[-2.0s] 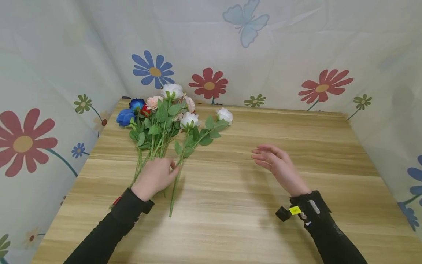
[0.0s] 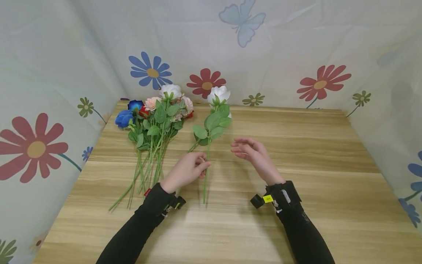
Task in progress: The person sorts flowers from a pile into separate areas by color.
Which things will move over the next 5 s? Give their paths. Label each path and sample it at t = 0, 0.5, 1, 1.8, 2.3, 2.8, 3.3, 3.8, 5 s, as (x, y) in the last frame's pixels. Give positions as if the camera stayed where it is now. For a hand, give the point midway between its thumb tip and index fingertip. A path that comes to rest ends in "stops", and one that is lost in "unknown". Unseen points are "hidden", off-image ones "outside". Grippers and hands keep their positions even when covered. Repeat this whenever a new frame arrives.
white rose with leafy stem: (212, 130) (227, 118) (234, 124) (251, 122) (277, 126) (309, 131) (331, 140) (334, 147) (327, 149)
left hand: (213, 164) (228, 155) (230, 160) (228, 155) (219, 149) (215, 149) (214, 149) (213, 149) (160, 138)
right hand: (238, 142) (234, 140) (231, 144) (247, 142) (277, 143) (313, 146) (337, 156) (343, 159) (284, 134)

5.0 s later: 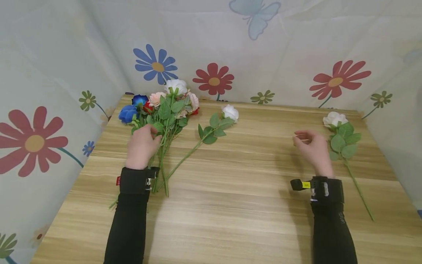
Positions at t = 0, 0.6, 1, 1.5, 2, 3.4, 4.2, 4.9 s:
blue rose with leafy stem: (137, 129) (137, 129) (138, 137) (137, 138) (138, 136) (146, 101) (188, 109) (213, 122)
left hand: (164, 135) (151, 143) (148, 149) (147, 154) (145, 147) (152, 117) (194, 121) (222, 131)
right hand: (295, 135) (259, 137) (255, 139) (253, 140) (254, 140) (253, 140) (246, 143) (231, 152)

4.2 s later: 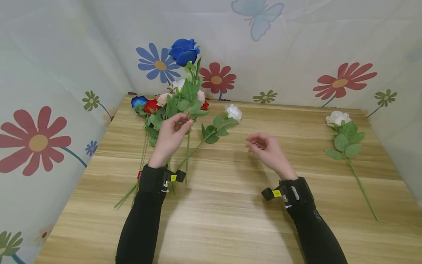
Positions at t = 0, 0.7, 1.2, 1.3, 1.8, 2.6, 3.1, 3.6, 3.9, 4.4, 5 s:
blue rose with leafy stem: (191, 109) (216, 121) (223, 127) (224, 128) (231, 129) (281, 123) (305, 131) (293, 141) stops
left hand: (196, 121) (224, 131) (230, 136) (230, 136) (223, 133) (215, 134) (214, 135) stops
right hand: (249, 143) (233, 152) (227, 157) (227, 158) (234, 156) (279, 148) (304, 156) (304, 161) (301, 161) (300, 165) (294, 152)

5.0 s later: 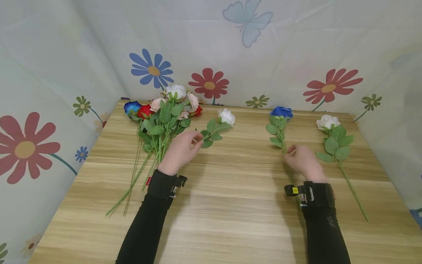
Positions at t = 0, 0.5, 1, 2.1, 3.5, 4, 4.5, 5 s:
white rose with leafy stem: (206, 138) (206, 138) (206, 138) (196, 145) (196, 119) (198, 115) (209, 113) (214, 114)
left hand: (207, 141) (191, 143) (187, 155) (187, 160) (196, 144) (202, 142) (215, 141) (226, 140)
right hand: (286, 155) (266, 142) (244, 142) (234, 149) (237, 147) (237, 147) (230, 153) (223, 161)

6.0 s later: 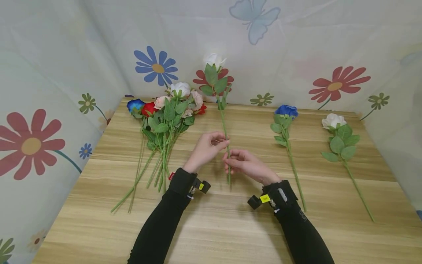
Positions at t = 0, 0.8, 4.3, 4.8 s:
white rose with leafy stem: (222, 114) (244, 118) hidden hidden
left hand: (232, 140) (235, 139) (247, 155) (246, 155)
right hand: (227, 161) (250, 160) unknown

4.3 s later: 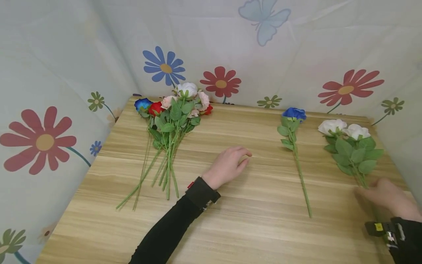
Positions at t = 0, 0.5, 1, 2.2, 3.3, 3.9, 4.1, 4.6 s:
left hand: (252, 157) (251, 157) (250, 156) (221, 143) (176, 142) (174, 153) stops

